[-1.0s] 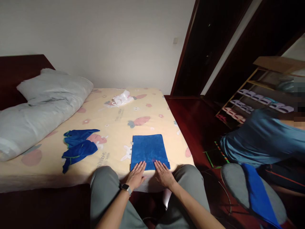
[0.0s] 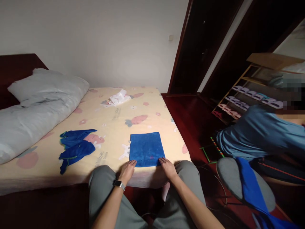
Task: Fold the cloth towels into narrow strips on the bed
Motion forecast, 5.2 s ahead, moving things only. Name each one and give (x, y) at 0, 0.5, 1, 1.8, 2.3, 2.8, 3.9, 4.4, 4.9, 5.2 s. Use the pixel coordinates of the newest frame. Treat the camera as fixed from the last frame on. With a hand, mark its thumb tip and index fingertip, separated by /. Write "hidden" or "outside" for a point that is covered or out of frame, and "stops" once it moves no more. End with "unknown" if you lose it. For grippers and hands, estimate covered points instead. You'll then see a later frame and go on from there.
left hand: (132, 167)/(138, 162) (130, 169)/(137, 165) (130, 158)/(130, 155) (129, 158)/(129, 154) (144, 166)/(146, 157) (143, 166)/(144, 156) (131, 163)/(137, 155) (130, 168)/(137, 163) (130, 159)/(130, 156) (131, 158)/(129, 155)
right hand: (164, 164)/(158, 159) (165, 165)/(160, 162) (164, 156)/(163, 155) (165, 155)/(165, 154) (164, 155)/(165, 151) (149, 166)/(149, 156) (165, 159)/(160, 152) (167, 164)/(161, 159) (165, 155)/(165, 154) (165, 153)/(164, 153)

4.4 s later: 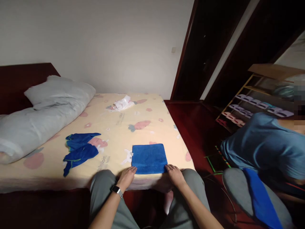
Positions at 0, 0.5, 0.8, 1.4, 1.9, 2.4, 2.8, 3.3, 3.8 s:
left hand: (132, 174)/(139, 169) (132, 164)/(133, 161) (134, 164)/(132, 160) (132, 162)/(131, 160) (144, 167)/(146, 158) (145, 171)/(144, 160) (141, 168)/(139, 157) (144, 171)/(145, 160) (148, 173)/(150, 162)
right hand: (170, 171)/(164, 166) (169, 162)/(168, 160) (168, 159)/(167, 160) (168, 161)/(169, 156) (162, 164)/(159, 156) (154, 170)/(154, 159) (159, 166)/(162, 157) (154, 169)/(155, 159) (150, 172)/(149, 160)

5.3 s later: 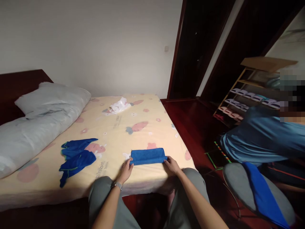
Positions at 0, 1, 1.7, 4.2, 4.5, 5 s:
small blue towel: (148, 156) (148, 156) (147, 156) (152, 143) stops
left hand: (132, 163)/(133, 158) (132, 161)/(131, 155) (145, 169)/(148, 160) (139, 143)/(137, 141) (140, 147)/(140, 142) (147, 149)/(147, 141)
right hand: (165, 159)/(164, 158) (165, 157)/(165, 153) (156, 164)/(153, 156) (167, 139)/(169, 140) (167, 141)/(170, 142) (153, 149)/(153, 142)

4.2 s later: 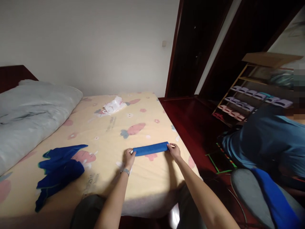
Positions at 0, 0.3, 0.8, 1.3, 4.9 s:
small blue towel: (151, 149) (152, 150) (151, 150) (164, 131) (164, 131)
large blue towel with green trim: (60, 177) (60, 177) (60, 177) (60, 177) (114, 178)
left hand: (135, 150)/(133, 148) (136, 155)/(136, 149) (145, 156)/(144, 148) (130, 173)/(128, 164) (148, 193)/(150, 193)
right hand: (167, 144)/(169, 145) (168, 147)/(170, 147) (152, 157)/(152, 148) (172, 153)/(172, 155) (165, 202)/(164, 197)

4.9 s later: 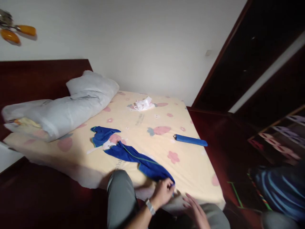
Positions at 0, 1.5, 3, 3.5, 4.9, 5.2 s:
large blue towel with green trim: (142, 163) (199, 196) (171, 167) (169, 167) (165, 166) (165, 166)
left hand: (172, 186)/(174, 187) (147, 161)/(149, 159) (146, 136)/(145, 136) (133, 164)/(134, 162) (217, 203)/(219, 196) unknown
right hand: (188, 199)/(185, 196) (273, 221)/(268, 211) (200, 146)/(199, 146) (200, 187)/(200, 178) (209, 160)/(206, 159) (200, 147)/(198, 147)

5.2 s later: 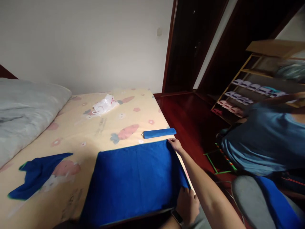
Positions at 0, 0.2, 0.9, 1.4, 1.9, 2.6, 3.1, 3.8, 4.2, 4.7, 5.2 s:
large blue towel with green trim: (136, 179) (133, 181) (115, 191) (112, 191) (94, 208) outside (142, 201) (140, 179) stops
right hand: (169, 140)/(168, 140) (163, 138)/(161, 138) (101, 152)/(100, 152) (100, 152)/(100, 152) (148, 161)/(151, 154) outside (168, 153)/(169, 150) (174, 194)/(178, 198) (177, 199)/(178, 196) (178, 202)/(175, 198) (178, 201)/(175, 195)

